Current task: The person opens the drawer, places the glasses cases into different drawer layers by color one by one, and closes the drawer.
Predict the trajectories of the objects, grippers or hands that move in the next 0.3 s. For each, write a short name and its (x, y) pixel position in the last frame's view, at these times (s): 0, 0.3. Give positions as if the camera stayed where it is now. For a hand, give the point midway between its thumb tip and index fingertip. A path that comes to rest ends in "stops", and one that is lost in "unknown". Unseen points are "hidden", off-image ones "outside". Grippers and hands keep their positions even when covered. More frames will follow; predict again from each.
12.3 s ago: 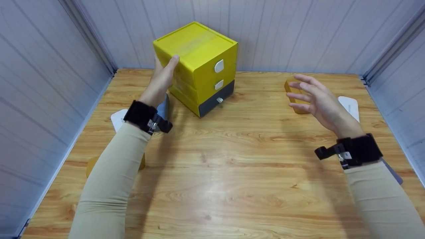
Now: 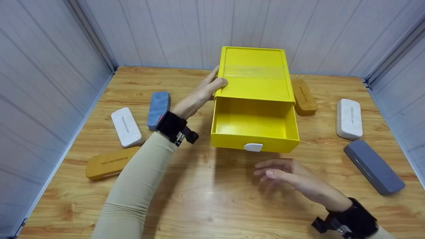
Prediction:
right hand: (260, 168) (279, 161)

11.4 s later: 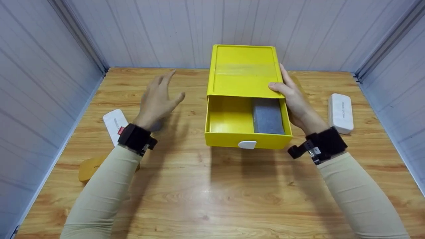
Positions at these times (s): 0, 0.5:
left hand: (178, 81) (158, 96)

